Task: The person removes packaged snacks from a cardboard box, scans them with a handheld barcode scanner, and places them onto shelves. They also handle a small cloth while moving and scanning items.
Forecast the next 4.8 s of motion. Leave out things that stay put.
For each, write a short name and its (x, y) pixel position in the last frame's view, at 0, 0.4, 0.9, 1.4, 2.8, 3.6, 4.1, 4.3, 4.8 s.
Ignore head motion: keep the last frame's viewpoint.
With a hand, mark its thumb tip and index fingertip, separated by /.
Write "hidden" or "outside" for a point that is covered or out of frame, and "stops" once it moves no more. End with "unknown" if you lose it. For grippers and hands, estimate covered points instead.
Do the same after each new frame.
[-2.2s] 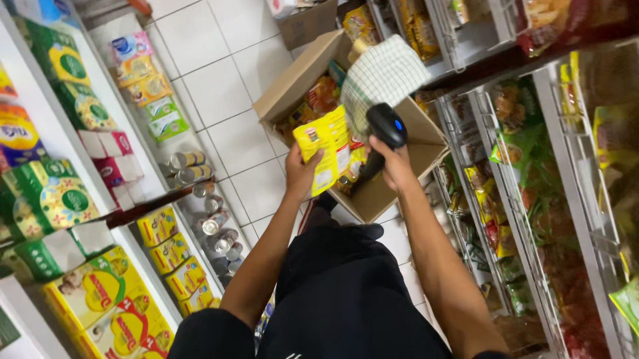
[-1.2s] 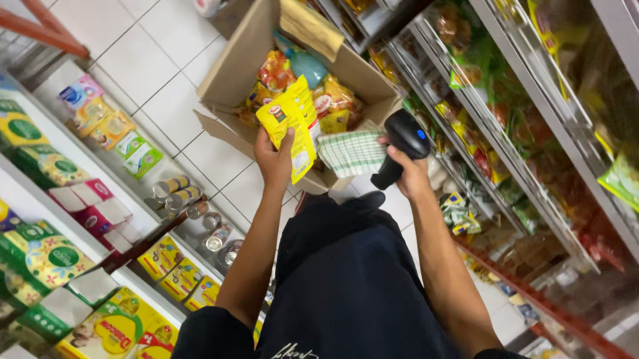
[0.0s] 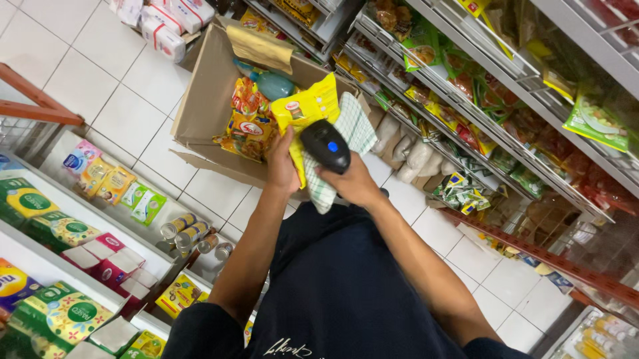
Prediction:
black handheld barcode scanner: (326, 147) (357, 121) (348, 141) (412, 123) (359, 144) (420, 148) (436, 150) (441, 150) (429, 146)
green and white checked cloth: (344, 145) (332, 169) (320, 161) (360, 148) (332, 153) (340, 163) (347, 172) stops
yellow Sasa packet: (307, 118) (318, 148) (312, 139) (311, 154) (287, 157) (356, 151) (371, 124) (371, 124) (362, 112)
left hand: (289, 129)/(297, 113) (336, 166)/(332, 140) (318, 151)/(309, 129) (286, 145)/(314, 137) (262, 153)/(302, 136) (340, 145)/(329, 120) (364, 146)/(363, 110) (363, 145)/(362, 116) (362, 135)/(364, 124)
right hand: (317, 174)/(316, 158) (340, 143)/(341, 126) (324, 162)/(345, 137) (379, 134)/(383, 127) (345, 157)/(353, 146) (384, 162)/(397, 153) (414, 155)/(419, 143) (415, 154)/(423, 143) (389, 150)/(409, 141)

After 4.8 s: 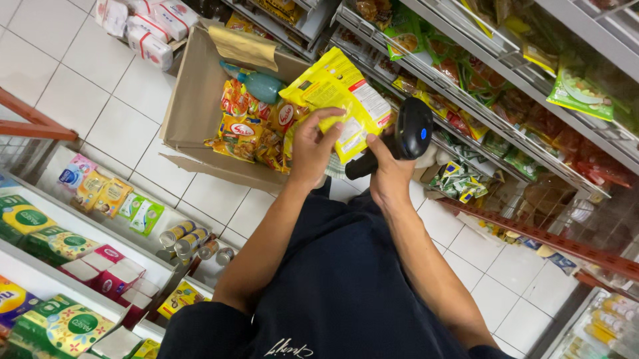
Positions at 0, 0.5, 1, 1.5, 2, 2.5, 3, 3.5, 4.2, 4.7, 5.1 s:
black handheld barcode scanner: (409, 132) (415, 138) (389, 153) (358, 172) (367, 174) (406, 149) (476, 155) outside outside outside outside
yellow Sasa packet: (339, 103) (358, 121) (324, 93) (313, 89) (319, 86) (337, 103) (419, 140) (549, 159) outside outside outside
left hand: (342, 126)/(343, 114) (332, 125)/(330, 101) (342, 149)/(338, 103) (336, 150)/(332, 101) (338, 153)/(337, 104) (348, 167)/(358, 122) (381, 137)/(368, 97) (529, 145)/(528, 132) outside outside outside
right hand: (370, 138)/(389, 128) (374, 142)/(397, 132) (363, 166)/(367, 155) (340, 196)/(346, 190) (349, 198)/(354, 190) (366, 163)/(377, 147) (433, 176)/(434, 142) (575, 172)/(604, 166) outside outside outside

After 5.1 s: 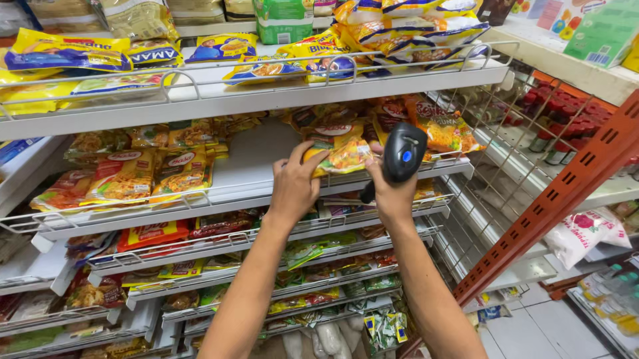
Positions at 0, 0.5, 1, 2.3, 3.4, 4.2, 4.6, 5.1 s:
black handheld barcode scanner: (401, 155) (398, 156) (368, 171) outside outside outside (186, 350) (205, 355)
left hand: (314, 177)/(325, 153) (332, 176)/(331, 148) (323, 166)/(322, 160) outside outside outside outside outside
right hand: (370, 164)/(381, 148) (372, 162)/(380, 152) (361, 186)/(365, 164) outside outside outside outside outside

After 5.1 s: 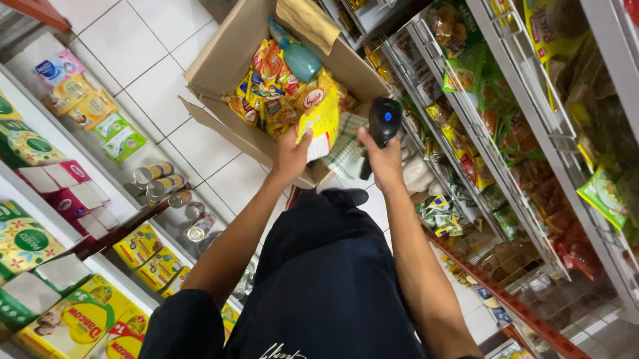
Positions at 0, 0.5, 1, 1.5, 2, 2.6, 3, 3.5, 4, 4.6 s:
black handheld barcode scanner: (383, 123) (378, 148) (402, 126) (425, 145) (387, 168) (462, 164) (413, 149) (410, 152) (444, 140) (368, 138)
green and white checked cloth: (348, 150) (348, 146) (359, 151) (381, 155) (351, 175) (391, 146) (356, 142) (369, 150) (381, 138) (349, 129)
yellow Sasa packet: (318, 127) (305, 128) (360, 144) (372, 148) (378, 133) (363, 134) (336, 130) (350, 145) (323, 142) (302, 136)
left hand: (312, 128)/(316, 121) (283, 129)/(296, 121) (344, 149)/(356, 135) (334, 144)/(358, 137) (330, 132)/(354, 116) (352, 143)/(347, 117) (331, 135)/(359, 133) (341, 141)/(342, 125) (301, 133)/(314, 126) (296, 135)/(292, 120)
right hand: (361, 132)/(365, 130) (355, 160)/(363, 155) (367, 140)/(377, 134) (390, 153)/(400, 150) (361, 176)/(371, 173) (416, 177)/(428, 156) (379, 173)/(392, 149) (379, 173)/(393, 157) (408, 148)/(418, 141) (346, 149)/(349, 137)

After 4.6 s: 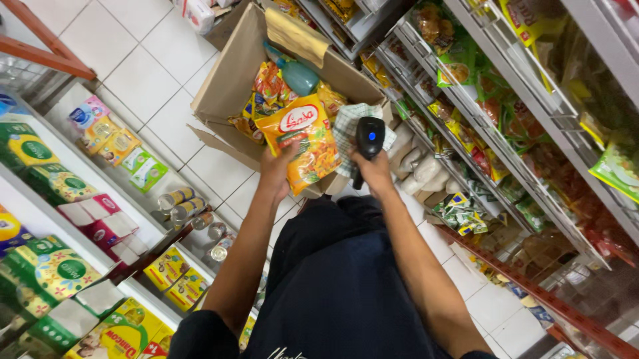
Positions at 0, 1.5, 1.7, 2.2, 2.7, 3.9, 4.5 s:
black handheld barcode scanner: (368, 140) (526, 252) (540, 272) (589, 316) (551, 333) (575, 256) outside
green and white checked cloth: (352, 135) (397, 161) stops
yellow Sasa packet: (301, 142) (482, 214) (512, 234) (564, 269) (585, 267) (545, 241) (608, 248)
left hand: (297, 143)/(293, 130) (463, 204)/(470, 196) (501, 236)/(505, 199) (530, 288)/(562, 255) (546, 290)/(583, 260) (535, 258)/(554, 240) (622, 216)/(611, 214)
right hand: (349, 152)/(351, 141) (493, 245)/(502, 242) (506, 263)/(520, 260) (555, 305)/(559, 303) (523, 344)/(528, 336) (540, 250)/(557, 228) (622, 274)/outside

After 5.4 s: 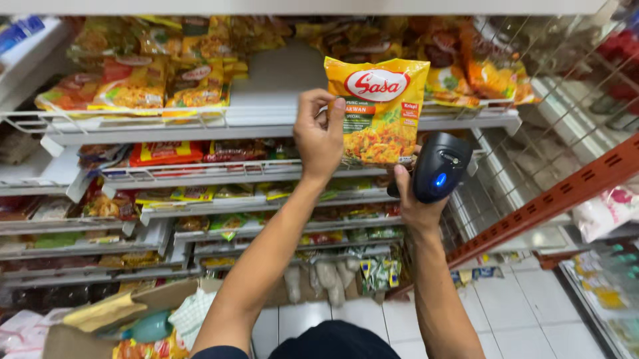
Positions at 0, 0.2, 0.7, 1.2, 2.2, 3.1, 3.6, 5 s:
black handheld barcode scanner: (439, 168) (453, 123) (459, 83) (431, 89) (234, 277) (184, 348) (188, 339) (203, 315)
yellow Sasa packet: (376, 112) (390, 83) (385, 52) (391, 42) hidden hidden hidden hidden
yellow Sasa packet: (202, 307) (202, 307) (202, 307) (202, 307) (202, 307) (202, 307) (200, 302) (158, 358)
left hand: (341, 101)/(331, 93) (365, 73)/(350, 42) (367, 86)/(369, 63) (365, 71)/(353, 71) (196, 319)/(193, 318) (207, 336)/(205, 332) (214, 309)/(194, 306) outside/(171, 352)
right hand: (399, 169)/(418, 151) (416, 126)/(430, 118) (420, 89)/(434, 79) (402, 100)/(419, 88) (223, 299)/(216, 283) outside/(185, 349) (176, 358)/(190, 345) (194, 336)/(200, 330)

